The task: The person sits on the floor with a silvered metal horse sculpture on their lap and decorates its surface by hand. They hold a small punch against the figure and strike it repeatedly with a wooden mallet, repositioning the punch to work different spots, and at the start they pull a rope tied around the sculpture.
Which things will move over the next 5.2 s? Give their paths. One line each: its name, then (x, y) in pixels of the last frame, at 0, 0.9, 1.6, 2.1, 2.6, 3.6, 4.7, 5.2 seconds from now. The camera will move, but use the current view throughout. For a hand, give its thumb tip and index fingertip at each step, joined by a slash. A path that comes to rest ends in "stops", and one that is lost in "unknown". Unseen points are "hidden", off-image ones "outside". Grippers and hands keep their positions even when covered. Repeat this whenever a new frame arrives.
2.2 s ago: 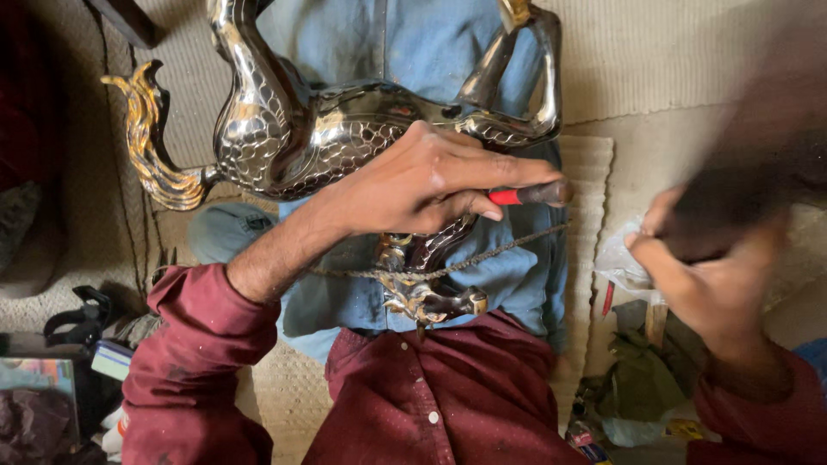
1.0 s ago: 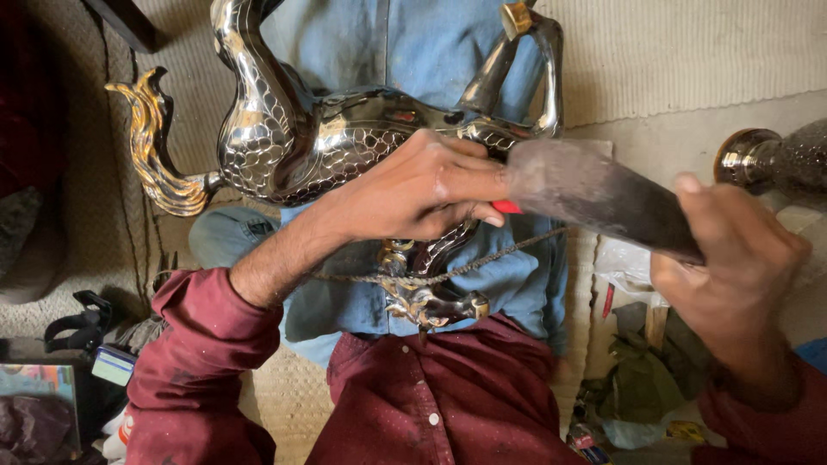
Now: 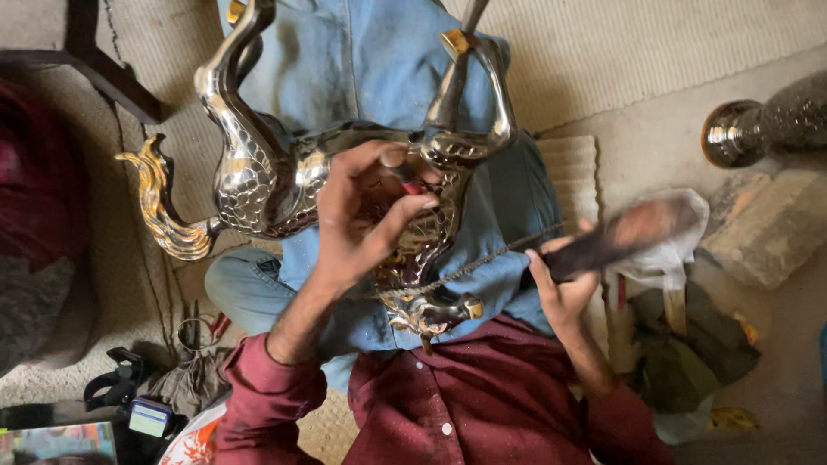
dark wooden mallet: (620, 238) (711, 115) (461, 144) (467, 129) (456, 134) (503, 95) (486, 146) (586, 86)
metal punch with red band: (404, 177) (415, 191) (418, 187) (419, 185) (422, 192) (422, 188) (430, 187) (434, 185)
left hand: (426, 199)/(396, 150) (426, 203)/(412, 180) (433, 200)/(406, 182) (431, 199)/(408, 168) (434, 203)/(413, 183) (426, 206)/(418, 175) (437, 202)/(428, 171) (433, 202)/(435, 162)
right hand: (533, 256)/(551, 256) (611, 218)/(642, 97) (604, 199)/(549, 101) (613, 189)/(546, 91) (617, 190)/(549, 104) (581, 183)/(577, 107) (595, 189)/(577, 106) (589, 187)/(624, 63)

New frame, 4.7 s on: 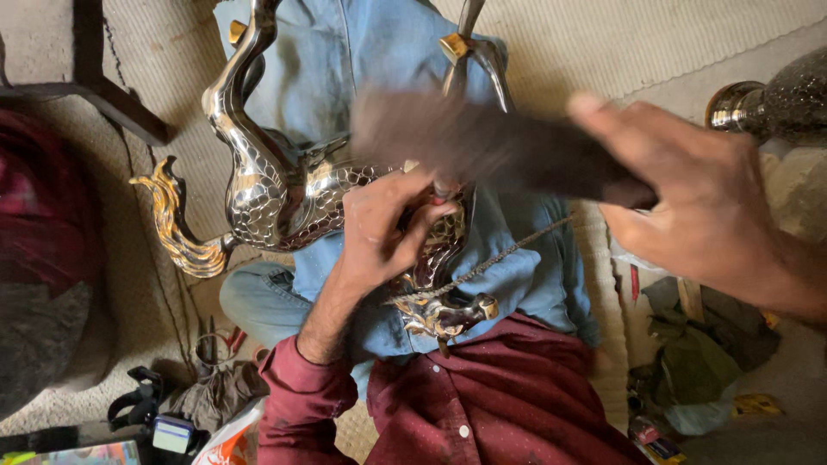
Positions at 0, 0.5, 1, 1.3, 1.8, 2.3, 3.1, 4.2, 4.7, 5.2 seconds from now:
dark wooden mallet: (498, 147) (596, 81) (548, 89) (485, 159) (511, 149) (548, 113) (684, 193) (698, 101) (657, 30) (458, 134)
metal punch with red band: (443, 191) (447, 189) (447, 191) (442, 200) (449, 192) (454, 186) (421, 189) (402, 202) (401, 188) (419, 191)
left hand: (450, 205)/(440, 176) (447, 205)/(447, 166) (442, 209)/(446, 177) (454, 205)/(447, 186) (444, 202)/(454, 174) (448, 204)/(457, 159) (433, 210)/(428, 154) (424, 212)/(391, 185) (420, 198)/(390, 171) (425, 200)/(401, 178)
right hand: (610, 183)/(589, 102) (605, 181)/(634, 56) (602, 182)/(592, 103) (632, 171)/(567, 126) (622, 183)/(585, 110) (608, 183)/(620, 103) (571, 227)/(603, 217) (595, 203)/(624, 192) (602, 159)/(619, 98) (607, 146)/(512, 82)

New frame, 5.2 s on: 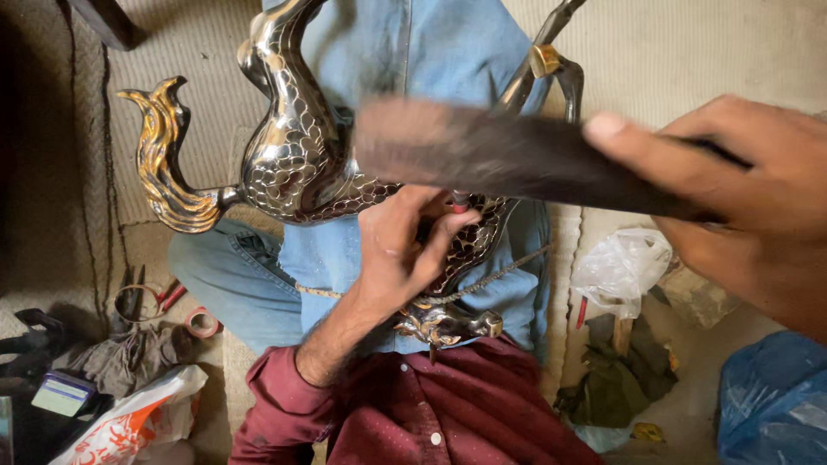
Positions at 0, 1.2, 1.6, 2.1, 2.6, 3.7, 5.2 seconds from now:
dark wooden mallet: (523, 158) (551, 149) (600, 76) (612, 113) (696, 81) (533, 184) (478, 168)
metal punch with red band: (460, 201) (463, 193) (465, 194) (465, 209) (463, 210) (455, 221) hidden
left hand: (460, 211)/(449, 185) (466, 205)/(453, 158) (466, 208)/(470, 168) (471, 219)/(468, 199) (465, 219)/(464, 204) (465, 222)/(454, 207) (456, 224)/(445, 211)
right hand: (661, 212)/(612, 129) (678, 184)/(606, 100) (678, 182)/(682, 48) (689, 197)/(678, 97) (692, 191)/(667, 140) (671, 217)/(587, 158) (636, 191)/(554, 133)

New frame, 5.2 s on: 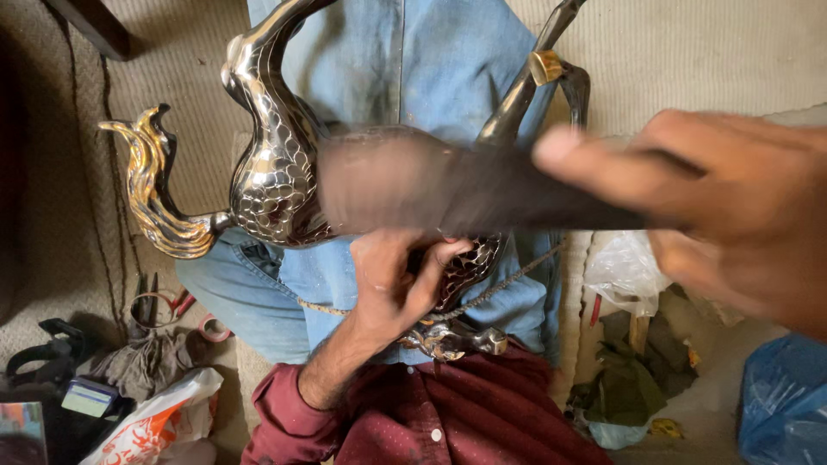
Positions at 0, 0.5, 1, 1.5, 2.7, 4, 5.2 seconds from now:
dark wooden mallet: (478, 187) (495, 179) (486, 190) (492, 170) (509, 126) (512, 163) (545, 122)
left hand: (459, 242)/(445, 231) (459, 235)/(444, 211) (455, 240)/(452, 220) (455, 234)/(447, 204) (463, 234)/(455, 190) (459, 235)/(454, 193) (464, 250)/(458, 209)
right hand: (651, 208)/(558, 154) (646, 201)/(546, 135) (658, 185)/(549, 163) (627, 188)/(552, 116) (630, 194)/(563, 104) (651, 188)/(580, 111) (650, 198)/(627, 87)

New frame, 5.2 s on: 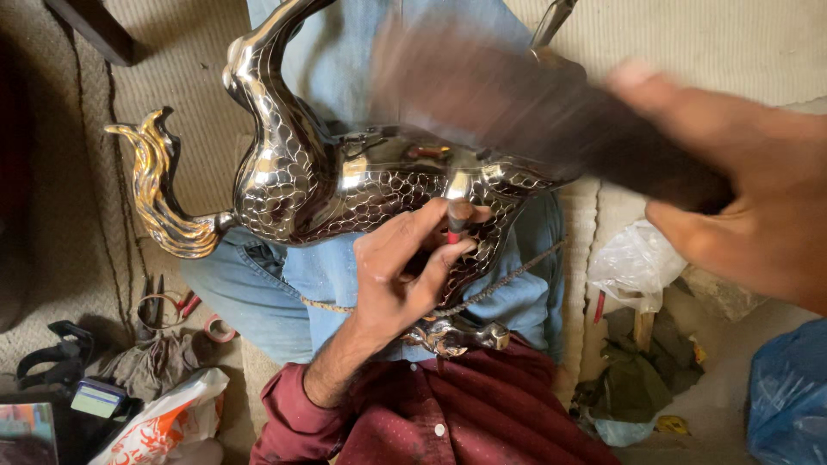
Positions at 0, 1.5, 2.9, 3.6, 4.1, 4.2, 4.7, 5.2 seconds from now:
dark wooden mallet: (543, 116) (512, 166) (507, 173) (507, 184) (513, 163) (512, 161) (514, 142) (493, 179)
right hand: (649, 190)/(622, 79) (634, 204)/(567, 123) (647, 195)/(580, 138) (661, 197)/(558, 142) (657, 191)/(584, 134) (661, 195)/(588, 118) (628, 209)/(594, 112) (618, 211)/(564, 137)

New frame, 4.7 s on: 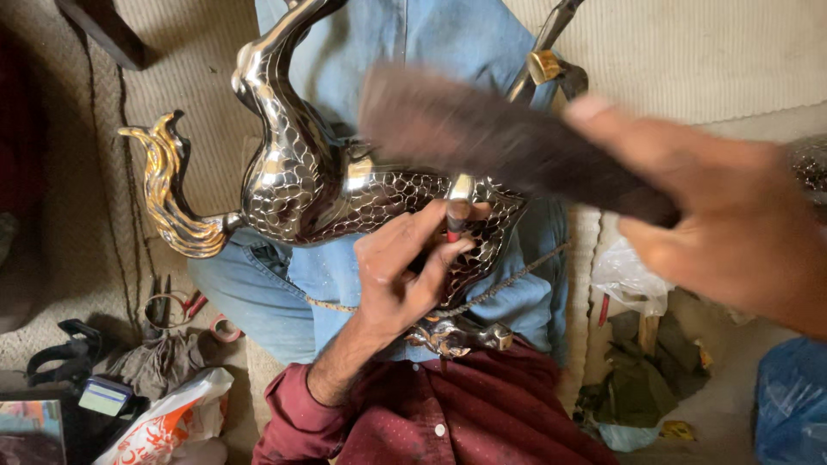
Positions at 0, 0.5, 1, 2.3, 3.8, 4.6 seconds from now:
dark wooden mallet: (517, 145) (496, 181) (504, 186) (721, 100) (549, 186) (529, 194)
metal punch with red band: (456, 223) (454, 234) (454, 235) (464, 231) (456, 239) (451, 242)
left hand: (461, 240)/(460, 202) (464, 237)/(452, 208) (465, 242)/(456, 217) (464, 250)/(466, 216) (458, 256)/(461, 228) (455, 252)/(447, 225)
right hand: (630, 211)/(596, 114) (620, 213)/(566, 140) (635, 202)/(562, 160) (639, 220)/(645, 176) (639, 227)/(633, 146) (653, 249)/(604, 180)

